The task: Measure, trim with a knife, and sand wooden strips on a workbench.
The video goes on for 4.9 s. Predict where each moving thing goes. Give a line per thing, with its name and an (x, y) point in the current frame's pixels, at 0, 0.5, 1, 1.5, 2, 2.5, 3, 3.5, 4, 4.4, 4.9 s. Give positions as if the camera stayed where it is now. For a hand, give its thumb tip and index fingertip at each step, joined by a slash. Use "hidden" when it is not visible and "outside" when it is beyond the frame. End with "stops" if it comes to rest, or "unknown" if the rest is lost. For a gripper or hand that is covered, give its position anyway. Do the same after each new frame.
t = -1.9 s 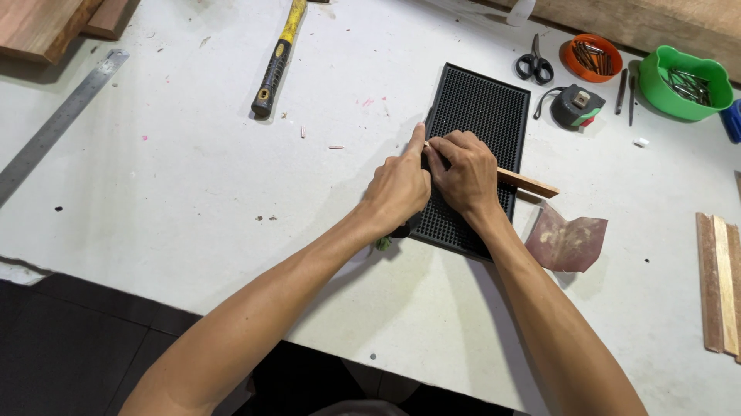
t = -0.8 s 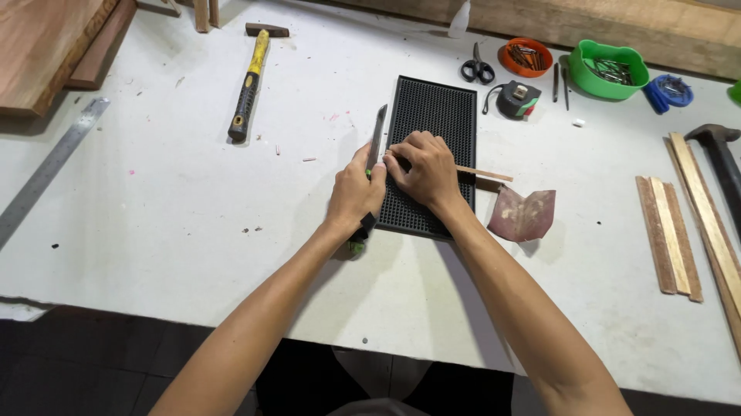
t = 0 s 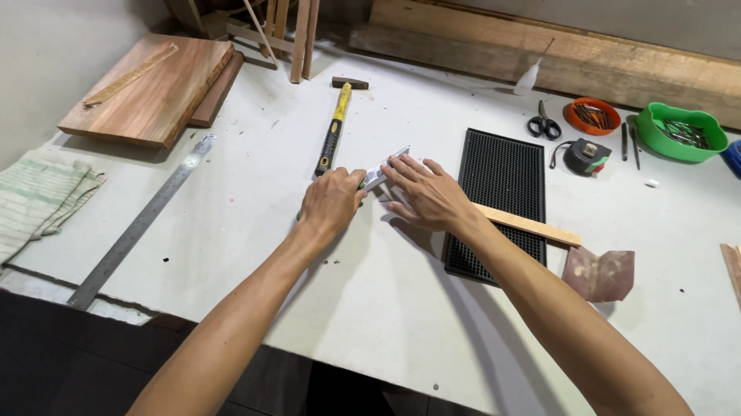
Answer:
short thin wooden strip: (518, 223) (518, 223) (518, 223) (510, 224) (520, 227) (510, 201) (518, 203) (520, 211) (528, 214) stops
folded piece of sandpaper: (599, 275) (599, 275) (599, 275) (599, 275) (599, 275) (599, 275) (599, 275) (599, 275) (599, 275) (593, 272) (601, 250)
left hand: (365, 196)/(362, 176) (354, 189)/(350, 179) (372, 193)/(362, 189) (480, 215)/(468, 215) (496, 215)/(487, 224) (517, 232)/(500, 219) (518, 240)/(507, 224) (526, 242)/(516, 236) (578, 238)/(572, 219) (594, 259)/(584, 247) (623, 275)/(605, 226)
right hand: (385, 205)/(383, 166) (373, 197)/(374, 166) (402, 203)/(405, 172) (511, 236)/(514, 213) (535, 238)/(539, 232) (517, 234)/(523, 199) (528, 225)/(523, 198) (533, 225)/(519, 211) (629, 225)/(598, 215) (650, 272)/(629, 237) (630, 256)/(630, 247)

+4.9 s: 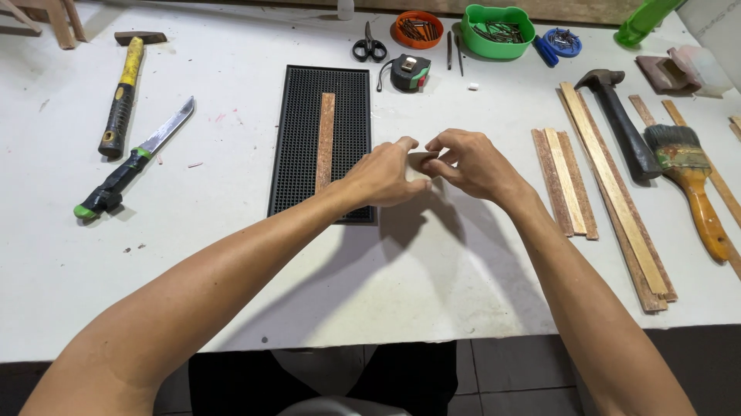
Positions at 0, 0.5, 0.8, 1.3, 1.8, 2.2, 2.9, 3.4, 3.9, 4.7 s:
folded piece of sandpaper: (420, 165) (351, 155) (321, 160) (325, 138) (330, 116) (332, 147) (325, 112) (329, 112) (334, 165) (326, 113)
left hand: (423, 185)/(408, 142) (348, 145)/(343, 146) (314, 157)/(305, 147) (322, 127)/(313, 125) (324, 102)/(318, 111) (325, 137)/(322, 140) (322, 101)/(314, 108) (325, 101)/(316, 108) (325, 164)/(320, 166) (322, 99)/(314, 105)
right hand: (430, 165)/(431, 156) (359, 145)/(361, 122) (336, 187)/(329, 166) (322, 161)/(327, 129) (322, 182)/(334, 118) (321, 195)/(338, 152) (315, 153)/(331, 113) (315, 157)/(333, 116) (325, 219)/(339, 173) (326, 131)/(330, 111)

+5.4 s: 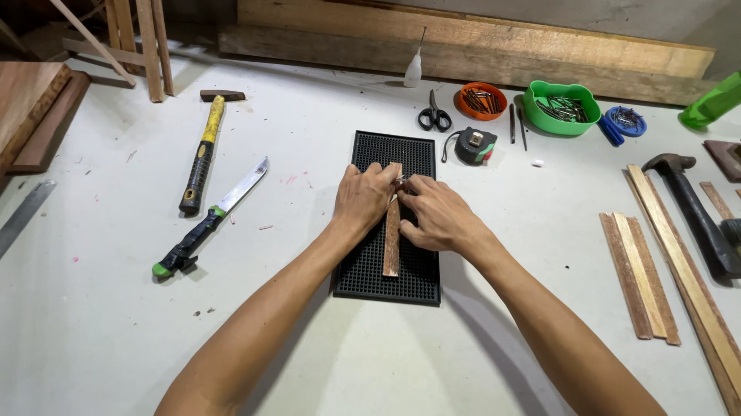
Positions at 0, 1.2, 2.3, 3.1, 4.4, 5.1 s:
folded piece of sandpaper: (396, 186) (388, 163) (388, 253) (389, 239) (382, 188) (378, 227)
left hand: (397, 178)/(391, 177) (387, 157)/(379, 160) (390, 237)/(384, 228) (397, 265)/(403, 236) (377, 204)/(392, 187) (368, 245)/(384, 231)
right hand: (407, 225)/(406, 197) (389, 234)/(401, 170) (406, 295)/(406, 243) (407, 271)/(408, 239) (389, 261)/(398, 185) (390, 266)/(399, 191)

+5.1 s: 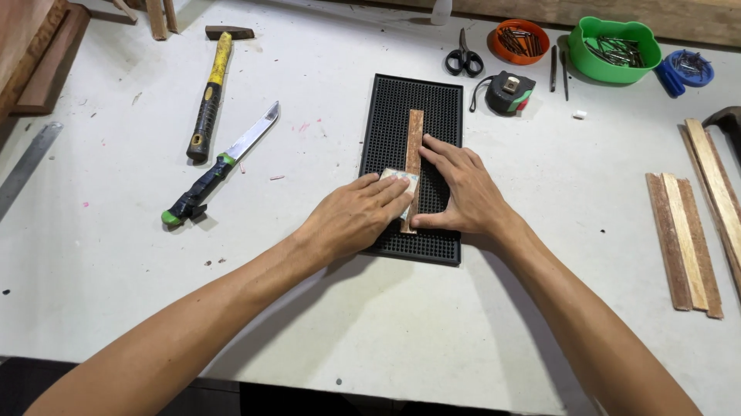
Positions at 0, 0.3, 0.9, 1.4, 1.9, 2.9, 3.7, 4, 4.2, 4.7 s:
folded piece of sandpaper: (401, 187) (404, 142) (404, 180) (409, 128) (403, 176) (400, 193) (407, 144) (401, 197) (404, 182) (410, 114)
left hand: (388, 207)/(407, 192) (400, 159)/(414, 144) (399, 203)/(409, 184) (410, 148)/(419, 130) (408, 206)/(410, 179) (398, 216)/(406, 199) (413, 169)/(416, 152) (398, 222)/(408, 209) (409, 214)/(410, 195) (415, 134)/(413, 127)

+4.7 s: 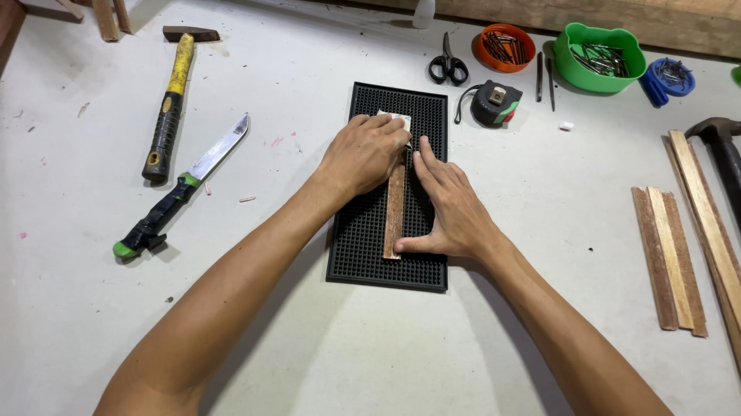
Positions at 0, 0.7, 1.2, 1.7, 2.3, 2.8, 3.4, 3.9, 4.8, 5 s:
folded piece of sandpaper: (395, 128) (394, 224) (396, 124) (398, 216) (396, 179) (406, 141) (398, 243) (401, 136) (393, 240) (392, 209)
left hand: (401, 150)/(398, 142) (393, 254)/(398, 237) (405, 138)/(402, 139) (405, 252)/(406, 227) (403, 209)/(404, 190) (407, 157)/(409, 151) (391, 272)/(401, 260) (404, 160)/(407, 143) (384, 266)/(394, 251) (401, 240)/(399, 218)
right hand: (396, 253)/(419, 154) (402, 271)/(414, 167) (402, 269)/(422, 158) (406, 273)/(415, 171) (404, 275)/(425, 160) (405, 271)/(429, 157) (409, 281)/(415, 170) (401, 266)/(426, 155) (404, 272)/(417, 169) (405, 270)/(418, 167)

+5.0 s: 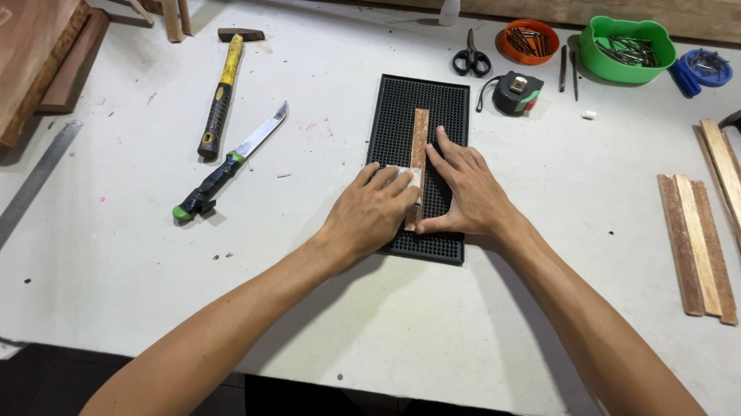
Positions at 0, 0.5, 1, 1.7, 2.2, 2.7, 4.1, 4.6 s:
folded piece of sandpaper: (405, 181) (412, 116) (410, 205) (420, 113) (415, 187) (416, 160) (417, 135) (402, 118)
left hand: (413, 210)/(412, 190) (422, 135)/(413, 132) (407, 227)/(411, 218) (424, 124)/(425, 122) (418, 211)/(413, 205) (419, 185)/(422, 171) (422, 153)/(416, 152) (391, 112)/(403, 115)
right hand: (417, 240)/(432, 146) (417, 241)/(437, 140) (417, 235)/(439, 143) (417, 240)/(441, 139) (418, 239)/(439, 146) (417, 241)/(441, 139) (417, 242)/(440, 141) (418, 216)/(430, 150)

